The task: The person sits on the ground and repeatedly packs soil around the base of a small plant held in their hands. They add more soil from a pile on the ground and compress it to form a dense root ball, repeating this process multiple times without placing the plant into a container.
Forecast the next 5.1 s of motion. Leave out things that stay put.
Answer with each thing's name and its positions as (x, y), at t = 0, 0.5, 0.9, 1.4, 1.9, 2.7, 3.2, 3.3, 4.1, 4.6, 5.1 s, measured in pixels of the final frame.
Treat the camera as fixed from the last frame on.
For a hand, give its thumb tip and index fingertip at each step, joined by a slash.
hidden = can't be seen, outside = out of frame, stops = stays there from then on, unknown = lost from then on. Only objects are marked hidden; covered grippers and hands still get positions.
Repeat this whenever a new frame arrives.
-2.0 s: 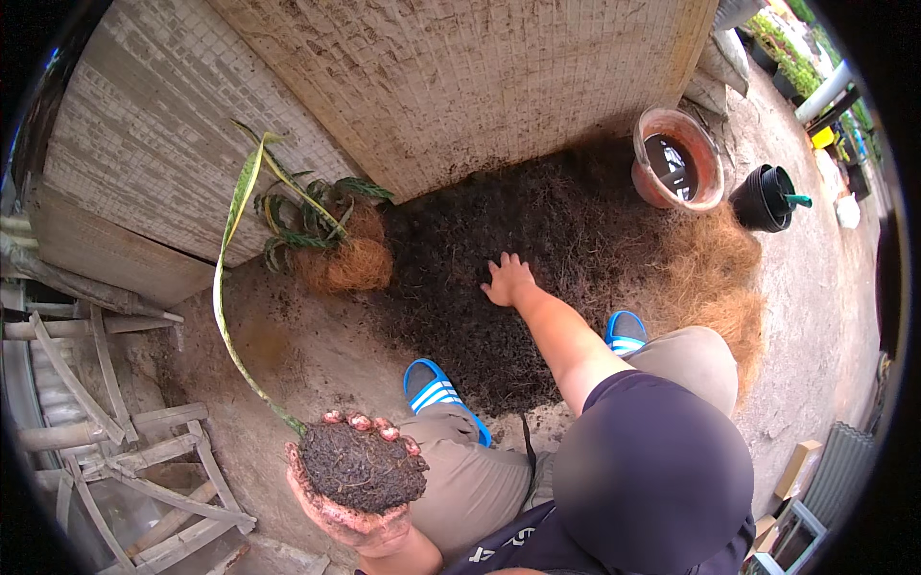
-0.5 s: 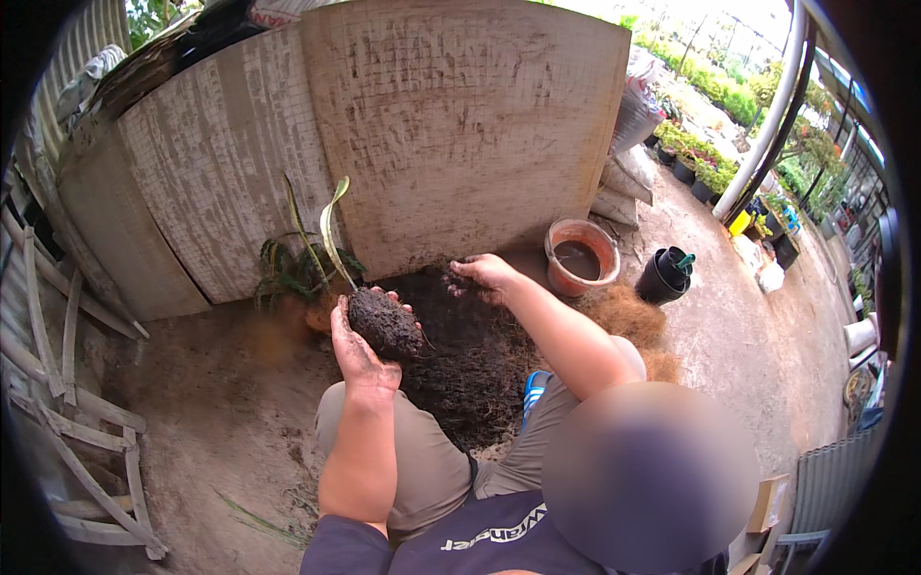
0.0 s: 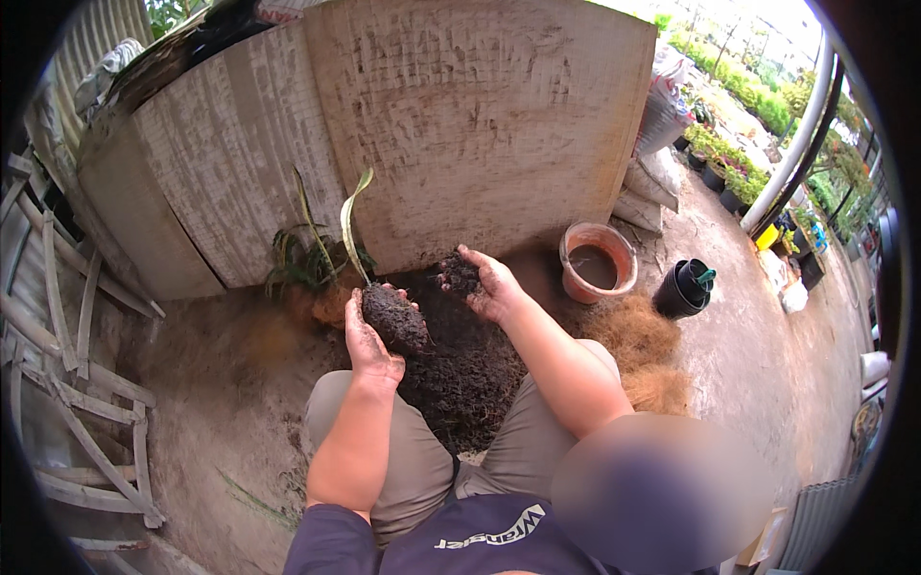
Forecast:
snake plant with soil root ball: (393, 316) (402, 305) (409, 303) (414, 300) (427, 296) (431, 296) (431, 297) (429, 298) (423, 293) (414, 295) (413, 297)
left hand: (353, 290)/(384, 285) (363, 281)/(392, 275) (370, 278)/(400, 273) (369, 277)/(401, 270) (382, 287)/(417, 271) (399, 292)/(424, 274) (393, 292)/(417, 276) (391, 293)/(415, 277) (382, 284)/(408, 270) stops
right hand: (462, 246)/(452, 254) (462, 241)/(450, 248) (476, 240)/(460, 244) (470, 247)/(456, 252) (446, 268)/(437, 260) (443, 271)/(439, 264) (464, 263)/(426, 257) (460, 265)/(426, 255) (444, 269)/(423, 254) (433, 276)/(423, 259) (433, 282)/(420, 261)

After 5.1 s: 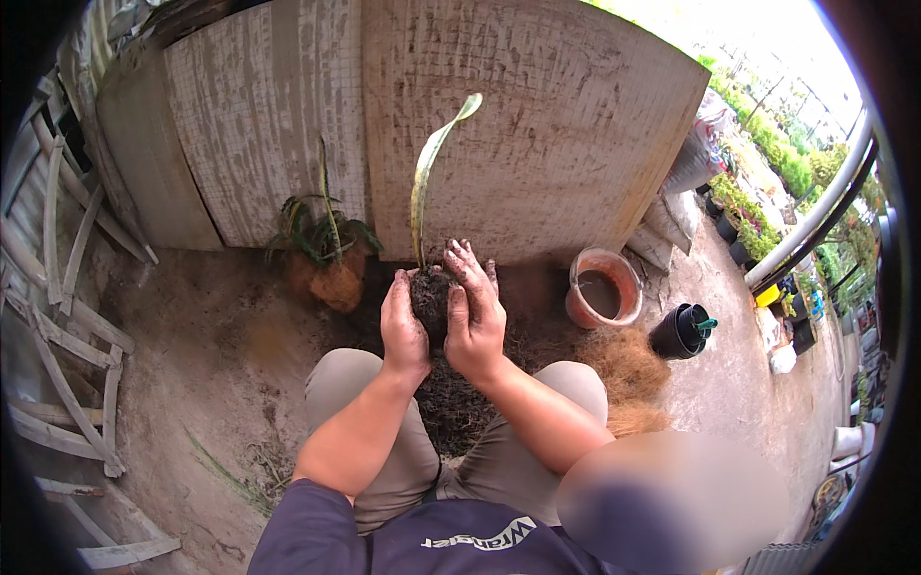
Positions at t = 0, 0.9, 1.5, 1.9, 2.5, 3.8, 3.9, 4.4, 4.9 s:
snake plant with soil root ball: (430, 298) (434, 303) (423, 295) (429, 305) (423, 303) (413, 299) (411, 302) (405, 303) (403, 300)
left hand: (398, 275)/(428, 270) (395, 275)/(428, 269) (385, 272)/(419, 266) (405, 282)/(426, 279) (398, 285)/(417, 279) (382, 274)/(421, 263) (384, 276)/(420, 264) (381, 279)/(414, 269) (363, 266)/(403, 261)
right hand: (456, 287)/(447, 262) (478, 278)/(458, 252) (458, 278)/(443, 251) (447, 294)/(436, 273) (447, 296)/(430, 271) (426, 308)/(436, 262) (424, 308)/(428, 267) (415, 309)/(413, 281) (452, 286)/(441, 260)

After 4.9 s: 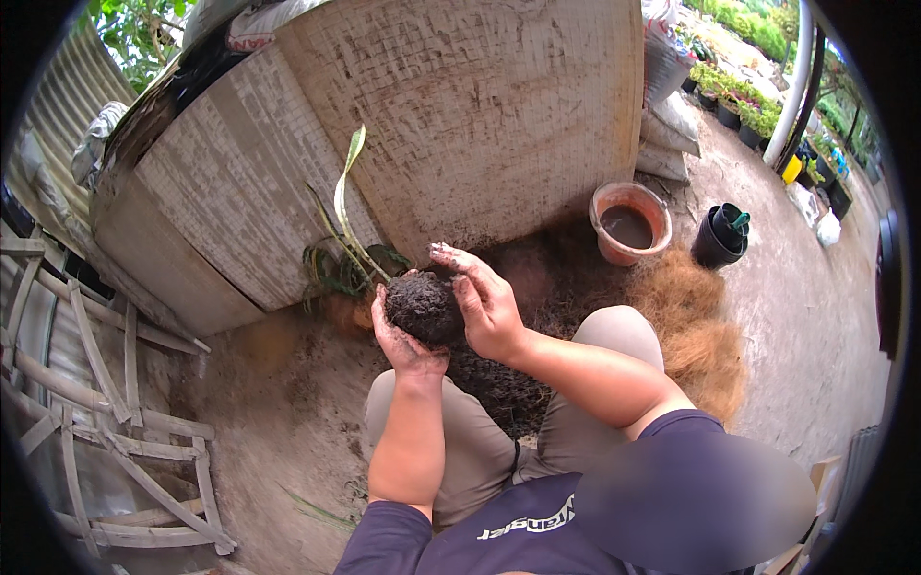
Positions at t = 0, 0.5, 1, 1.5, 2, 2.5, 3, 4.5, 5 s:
snake plant with soil root ball: (422, 306) (417, 311) (419, 307) (427, 306) (429, 304) (438, 302) (427, 306) (362, 366) (351, 384)
left hand: (377, 289)/(411, 271) (371, 302)/(407, 278) (375, 294)/(412, 272) (387, 295)/(425, 270) (395, 287)/(428, 270) (408, 288)/(434, 275) (398, 288)/(428, 265) (325, 351)/(349, 332) (309, 371)/(339, 349)
right hand: (458, 278)/(442, 258) (445, 299)/(429, 279) (446, 289)/(435, 254) (443, 298)/(431, 272) (449, 286)/(437, 258) (442, 284)/(432, 258) (436, 304)/(425, 274) (504, 300)/(510, 292) (522, 322)/(528, 320)

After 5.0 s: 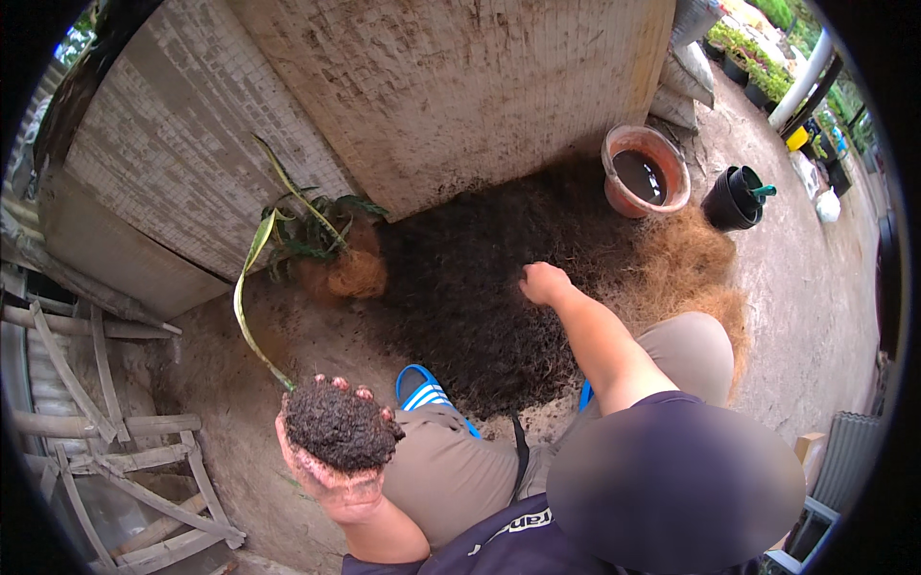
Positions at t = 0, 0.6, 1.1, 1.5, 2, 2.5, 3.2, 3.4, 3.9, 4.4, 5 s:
snake plant with soil root ball: (338, 424) (369, 396) (371, 399) (389, 390) (429, 348) (439, 329) (478, 287) (490, 283) (502, 283) (499, 285) (518, 289)
handful of dark soil: hidden hidden hidden hidden (508, 266) (517, 271) (525, 245) (535, 240) hidden hidden hidden
left hand: (282, 414)/(314, 380) (312, 377)/(351, 355) (318, 372)/(354, 356) (332, 358)/(369, 347) (374, 315)/(408, 310) (388, 297)/(422, 285) (424, 265)/(452, 254) (435, 260)/(467, 248) (439, 272)/(464, 247) (451, 278)/(478, 254) (476, 280)/(489, 262)
right hand: (524, 283)/(530, 278) (475, 298)/(482, 283) (494, 303)/(489, 296) (492, 283)/(495, 280) (493, 263)/(488, 256) (515, 246)/(502, 247) (536, 215)/(518, 217) (551, 207)/(532, 208) (537, 236)/(514, 224) (522, 257)/(503, 241) (538, 255)/(513, 238)

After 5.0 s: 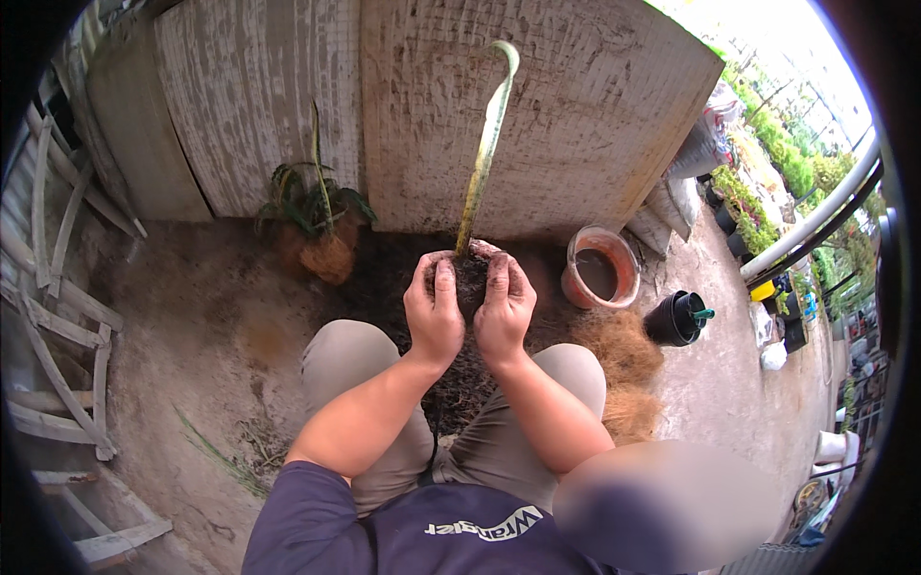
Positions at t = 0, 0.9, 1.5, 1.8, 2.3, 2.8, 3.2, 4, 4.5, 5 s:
snake plant with soil root ball: (468, 282) (464, 282) (464, 295) (455, 302) (465, 288) (462, 292) (465, 290) (480, 272) (462, 293) (411, 285)
left hand: (441, 264)/(454, 258) (430, 265)/(456, 257) (429, 288)/(451, 260) (428, 299)/(455, 265) (421, 271)/(450, 254) (426, 272)/(459, 259) (426, 270)/(456, 259) (452, 251)/(469, 249) (414, 267)/(454, 262) (371, 261)/(406, 258)
right hand: (491, 260)/(478, 245) (493, 261)/(484, 251) (490, 283)/(479, 258) (471, 292)/(473, 261) (507, 272)/(485, 249) (495, 270)/(480, 261) (497, 280)/(479, 259) (510, 259)/(489, 240) (492, 281)/(470, 257) (428, 268)/(417, 246)

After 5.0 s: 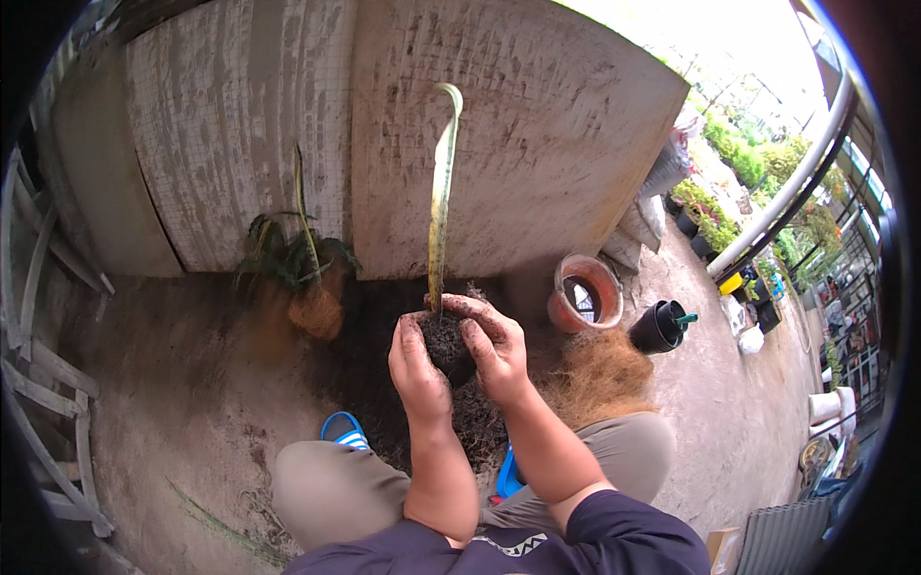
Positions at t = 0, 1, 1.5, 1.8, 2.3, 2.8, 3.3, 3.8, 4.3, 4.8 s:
snake plant with soil root ball: (446, 344) (457, 335) (456, 337) (458, 338) (460, 341) (470, 343) (456, 338) (444, 342) (413, 356) (417, 357)
left hand: (400, 323)/(433, 316) (413, 318)/(439, 311) (417, 317)/(440, 311) (411, 322)/(407, 303) (417, 352)/(440, 298) (443, 347)/(450, 302) (442, 338)/(423, 306) (432, 329)/(436, 315) (365, 334)/(410, 316) (367, 333)/(422, 315)
right hand: (465, 325)/(447, 303) (476, 314)/(454, 299) (470, 322)/(458, 301) (468, 319)/(456, 302) (482, 310)/(459, 306) (482, 316)/(469, 312) (497, 308)/(463, 297) (460, 322)/(446, 306) (493, 312)/(450, 296) (461, 325)/(459, 328)

